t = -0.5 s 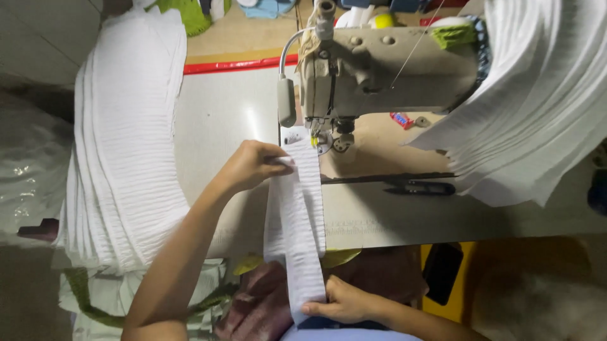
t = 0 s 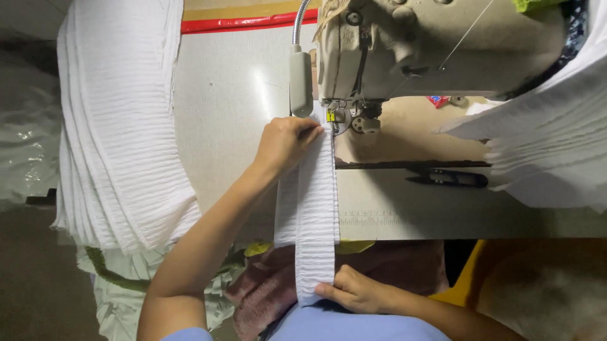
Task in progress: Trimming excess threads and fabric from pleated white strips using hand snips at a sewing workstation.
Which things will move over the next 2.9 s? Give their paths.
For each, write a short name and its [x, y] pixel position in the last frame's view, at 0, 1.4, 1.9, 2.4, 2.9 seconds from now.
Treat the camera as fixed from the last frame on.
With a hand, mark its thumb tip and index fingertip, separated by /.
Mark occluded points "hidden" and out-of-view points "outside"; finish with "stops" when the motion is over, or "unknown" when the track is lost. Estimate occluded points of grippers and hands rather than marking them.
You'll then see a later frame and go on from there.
narrow white fabric strip: [316, 208] [317, 192] [318, 193] [321, 187] [317, 185]
left hand: [321, 130]/[321, 128] [320, 110]/[302, 70] [300, 189]/[302, 186] [324, 206]/[324, 209] [309, 175]/[304, 178]
right hand: [317, 287]/[329, 297] [327, 180]/[332, 139] [380, 203]/[392, 179] [340, 232]/[338, 213] [326, 225]/[331, 194]

